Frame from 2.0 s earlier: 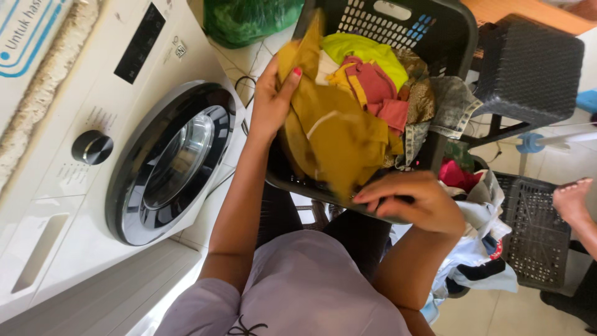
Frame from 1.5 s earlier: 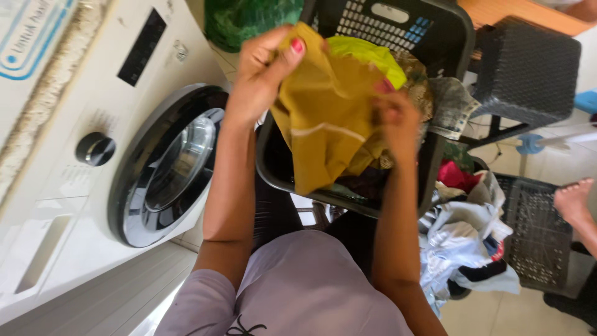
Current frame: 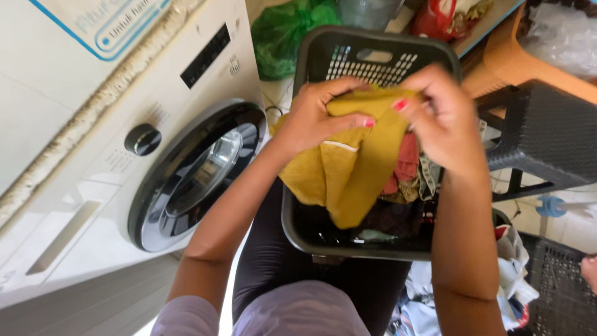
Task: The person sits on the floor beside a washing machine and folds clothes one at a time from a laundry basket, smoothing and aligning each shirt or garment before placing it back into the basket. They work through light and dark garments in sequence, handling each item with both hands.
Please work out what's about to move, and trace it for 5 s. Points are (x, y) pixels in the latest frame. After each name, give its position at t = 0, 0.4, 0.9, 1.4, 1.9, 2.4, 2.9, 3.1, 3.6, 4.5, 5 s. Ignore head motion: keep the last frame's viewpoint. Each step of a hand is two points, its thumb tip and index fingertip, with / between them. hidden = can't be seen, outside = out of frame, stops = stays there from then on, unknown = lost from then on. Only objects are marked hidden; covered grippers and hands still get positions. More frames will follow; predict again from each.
mustard yellow garment: (350, 154) (353, 130) (356, 136) (366, 154) (355, 161) (367, 166) (368, 154) (394, 121) (387, 95) (338, 133) (367, 118)
left hand: (373, 125)/(373, 86) (338, 45)/(338, 28) (289, 136)/(291, 140) (328, 151)/(326, 134) (342, 145)/(342, 139) (352, 149)/(356, 112) (381, 138)/(375, 113) (387, 93)/(384, 74) (393, 69)/(389, 45) (364, 81)/(367, 41) (359, 83)/(376, 54)
right hand: (393, 98)/(395, 96) (388, 164)/(411, 160) (404, 178)/(401, 149) (346, 164)/(351, 158) (349, 158)/(364, 133) (386, 133)/(415, 102) (407, 117)/(416, 114) (459, 79)/(460, 82) (419, 97)/(426, 89) (382, 111)/(384, 92) (421, 101)/(425, 98)

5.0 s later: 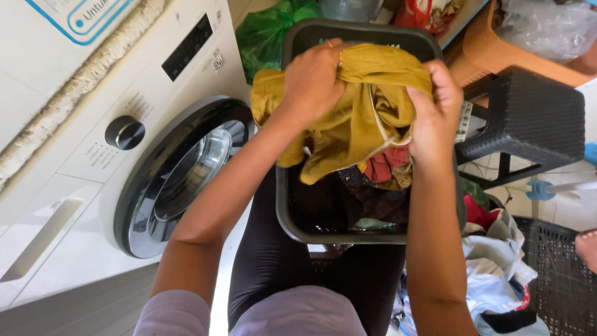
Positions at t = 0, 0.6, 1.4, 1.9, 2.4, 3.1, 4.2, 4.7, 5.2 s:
mustard yellow garment: (354, 107) (364, 103) (416, 127) (357, 112) (391, 142) (317, 168) (338, 161) (340, 160) (354, 143)
left hand: (344, 72)/(359, 43) (355, 85)/(366, 63) (333, 113)/(323, 104) (376, 72)/(375, 45) (389, 127)/(396, 78) (364, 88)/(362, 65) (352, 121)/(361, 77) (366, 123)/(368, 98) (353, 85)/(361, 85)
right hand: (406, 86)/(410, 82) (376, 128)/(372, 125) (567, 118)/(564, 110) (367, 132)/(380, 102) (464, 85)/(463, 101) (347, 141)/(346, 133) (367, 126)/(372, 113) (363, 141)/(374, 117) (423, 124)/(435, 112)

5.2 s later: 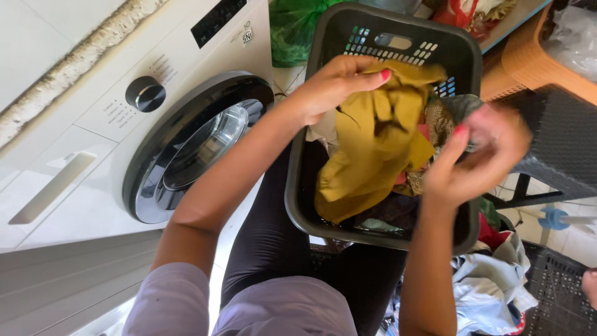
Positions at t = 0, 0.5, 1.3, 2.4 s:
mustard yellow garment: (373, 140) (365, 126) (391, 130) (407, 149)
left hand: (383, 79)/(390, 81) (356, 59)/(368, 64) (370, 146)/(391, 88) (368, 158)/(372, 121)
right hand: (450, 130)/(466, 120) (387, 139)/(390, 129) (431, 138)/(427, 126) (458, 158)/(461, 152)

